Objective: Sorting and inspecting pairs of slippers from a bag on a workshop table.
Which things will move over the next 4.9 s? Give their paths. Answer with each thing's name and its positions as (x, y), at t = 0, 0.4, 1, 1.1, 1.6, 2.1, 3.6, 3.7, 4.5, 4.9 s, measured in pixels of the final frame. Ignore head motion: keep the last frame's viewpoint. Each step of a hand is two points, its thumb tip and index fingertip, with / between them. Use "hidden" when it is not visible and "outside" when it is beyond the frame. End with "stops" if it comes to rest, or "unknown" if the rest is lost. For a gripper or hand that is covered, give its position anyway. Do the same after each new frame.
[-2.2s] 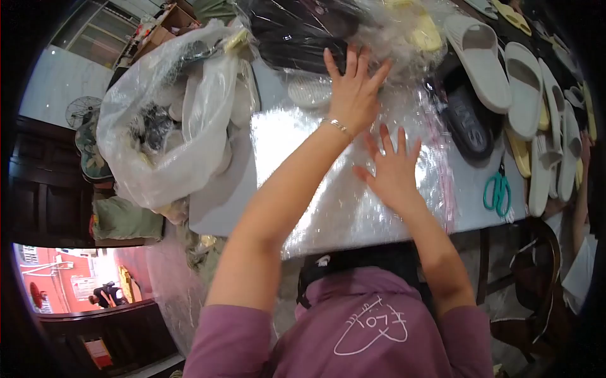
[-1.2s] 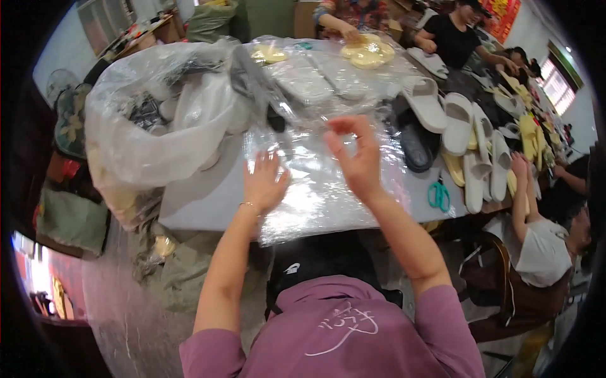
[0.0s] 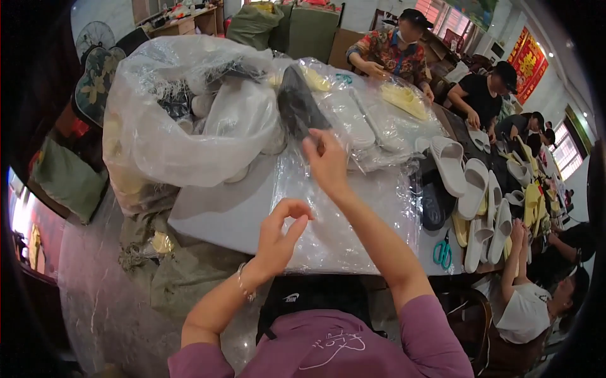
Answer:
pair of black slippers: (301, 109) (346, 141) (351, 228) (350, 229) (356, 230) (464, 252) (380, 229) (378, 229) (371, 231) (378, 228)
clear plastic slipper bag: (305, 109) (366, 137) (354, 231) (351, 231) (357, 232) (351, 236) (339, 222) (339, 223) (349, 227) (337, 226)
left hand: (306, 222)/(306, 210) (270, 168)/(291, 169) (290, 213)/(284, 203) (295, 209)/(288, 199) (300, 207)/(293, 214) (263, 203)/(265, 211) (303, 276)/(316, 247) (308, 278)/(317, 246) (303, 226)/(306, 214) (291, 211)/(297, 188)
right hand: (308, 145)/(315, 138) (432, 82)/(411, 68) (380, 228)/(376, 207) (380, 224)/(374, 206) (354, 236)/(354, 219) (479, 257)/(479, 237) (369, 223)/(377, 213) (366, 223)/(373, 212) (355, 231)/(358, 214) (362, 228)/(365, 217)

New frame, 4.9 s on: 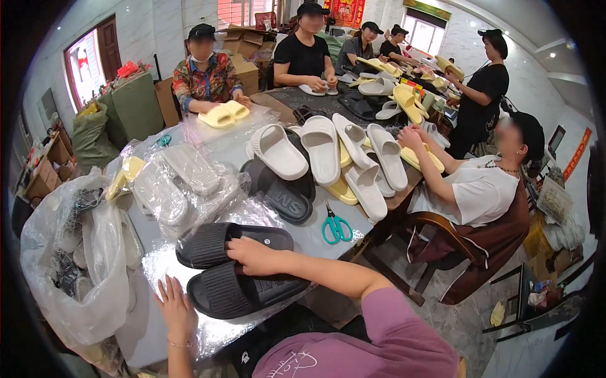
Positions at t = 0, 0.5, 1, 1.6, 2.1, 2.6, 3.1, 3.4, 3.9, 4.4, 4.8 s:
left hand: (184, 299)/(173, 279) (181, 292)/(170, 275) (175, 278)/(164, 261) (157, 260)/(151, 255) (167, 270)/(162, 253) (181, 295)/(170, 278) (173, 293)/(160, 278) (220, 266)/(202, 240) (235, 260)/(220, 234) (231, 266)/(216, 241) (234, 261)/(219, 236)
right hand: (239, 272)/(233, 262) (239, 281)/(228, 270) (240, 279)/(229, 271) (247, 275)/(237, 267) (245, 276)/(235, 265) (234, 272)/(228, 263) (235, 281)/(224, 262) (281, 226)/(279, 217) (261, 238)/(262, 235) (258, 244)/(259, 242) (262, 240)/(260, 236)

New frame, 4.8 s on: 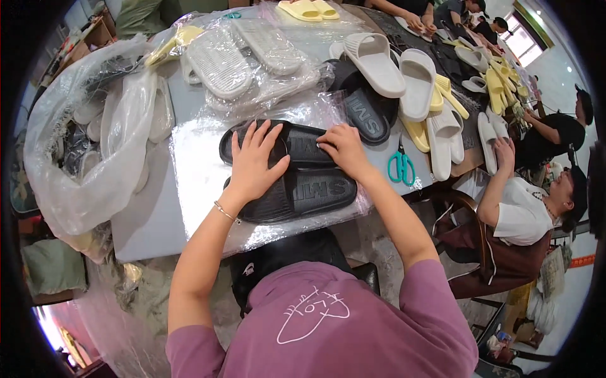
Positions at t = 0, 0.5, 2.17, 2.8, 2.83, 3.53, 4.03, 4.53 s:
pair of black slippers: (287, 171) (287, 175) (449, 92) (456, 114) stops
pair of light grey slippers: (242, 55) (242, 55) (242, 55) (242, 55) (242, 55) (256, 73) (275, 179) (272, 178)
clear plastic slipper bag: (245, 59) (245, 59) (245, 59) (245, 59) (245, 59) (247, 76) (279, 182) (275, 180)
left hand: (286, 160)/(278, 126) (279, 160)/(275, 129) (202, 205)/(194, 181) (218, 199)/(204, 172) (221, 199)/(206, 171) (197, 166)/(207, 149) (206, 204)/(210, 198) (200, 181)/(200, 185)
right hand: (322, 147)/(322, 142) (337, 148)/(339, 145) (460, 94)/(465, 98) (338, 101)/(332, 72) (306, 112)/(288, 81) outside (370, 138)/(369, 150) (357, 158)/(341, 158)

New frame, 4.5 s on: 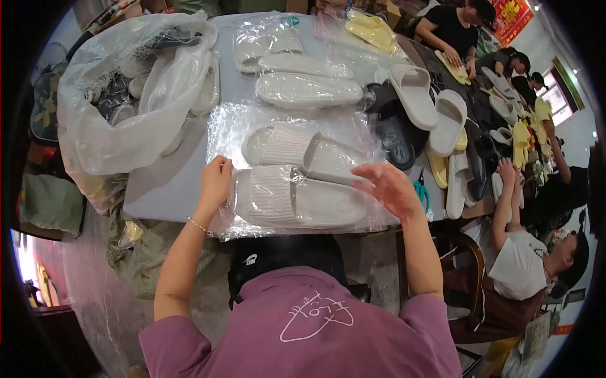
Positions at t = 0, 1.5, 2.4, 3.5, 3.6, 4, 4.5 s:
pair of light grey slippers: (298, 178) (344, 173) (342, 172) (316, 173) stops
clear plastic slipper bag: (301, 180) (279, 175) (278, 173) (286, 171) stops
left hand: (231, 161)/(229, 165) (217, 167)/(217, 171) (241, 208)/(249, 177) (220, 229)/(222, 208) (220, 233)/(221, 213) (212, 225)/(218, 217) (220, 241)/(224, 217)
right hand: (385, 174)/(371, 171) (341, 175)/(348, 169) (344, 173)/(354, 165) (309, 175)/(316, 165) stops

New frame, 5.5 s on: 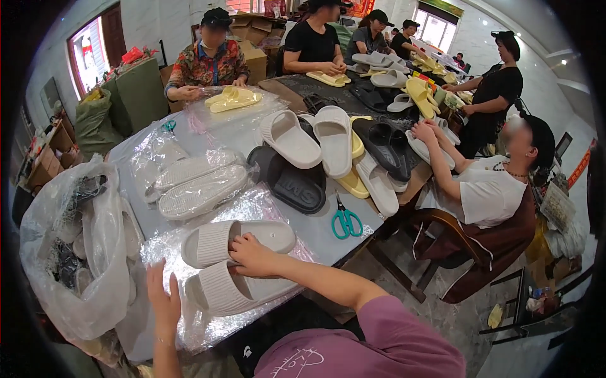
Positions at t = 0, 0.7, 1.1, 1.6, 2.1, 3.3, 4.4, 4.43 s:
pair of light grey slippers: (241, 266) (242, 269) (241, 265) (245, 259) (252, 245) (227, 261) (245, 266) (246, 267)
clear plastic slipper bag: (225, 272) (236, 270) (236, 270) (230, 272) (224, 276) (219, 260) (230, 268) (231, 269)
bagged pair of light grey slippers: (201, 184) (201, 185) (201, 170) stops
left hand: (173, 278)/(163, 264) (188, 225)/(156, 201) (177, 207)/(155, 187) (180, 268)/(170, 252) (182, 305)/(156, 288) (169, 292)/(159, 279) (162, 235)/(161, 221) (165, 232)/(164, 219)
right hand: (233, 271)/(233, 258) (235, 275)/(231, 264) (240, 272)/(235, 259) (248, 263)/(243, 252) (258, 248)/(256, 240) (276, 235)/(277, 218) (248, 268)/(241, 259) (250, 269)/(243, 259)

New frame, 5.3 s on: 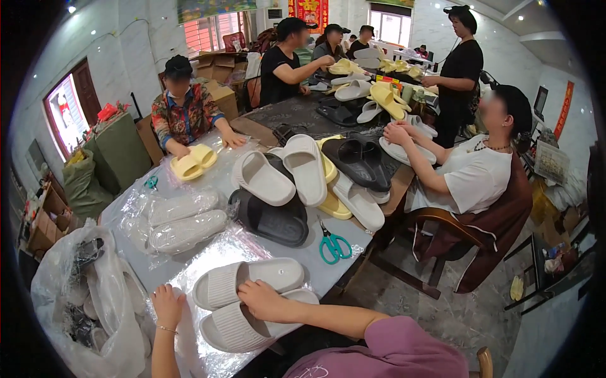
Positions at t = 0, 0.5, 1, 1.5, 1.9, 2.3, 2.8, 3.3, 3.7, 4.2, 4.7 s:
pair of light grey slippers: (251, 303) (253, 303) (234, 297) stops
clear plastic slipper bag: (239, 304) (239, 305) (224, 302) stops
left hand: (180, 297)/(171, 289) (171, 284)/(169, 278) (173, 314)/(162, 295) (192, 339)/(174, 326) stops
right hand: (249, 307)/(243, 300) (253, 308)/(246, 300) (231, 300)/(223, 294) (227, 298)/(222, 288) (231, 298)/(224, 290) (227, 299)/(224, 291) (230, 298)/(224, 290) (228, 299)/(222, 290) (238, 291)/(225, 274) (245, 123)/(272, 96) (232, 279)/(230, 265)

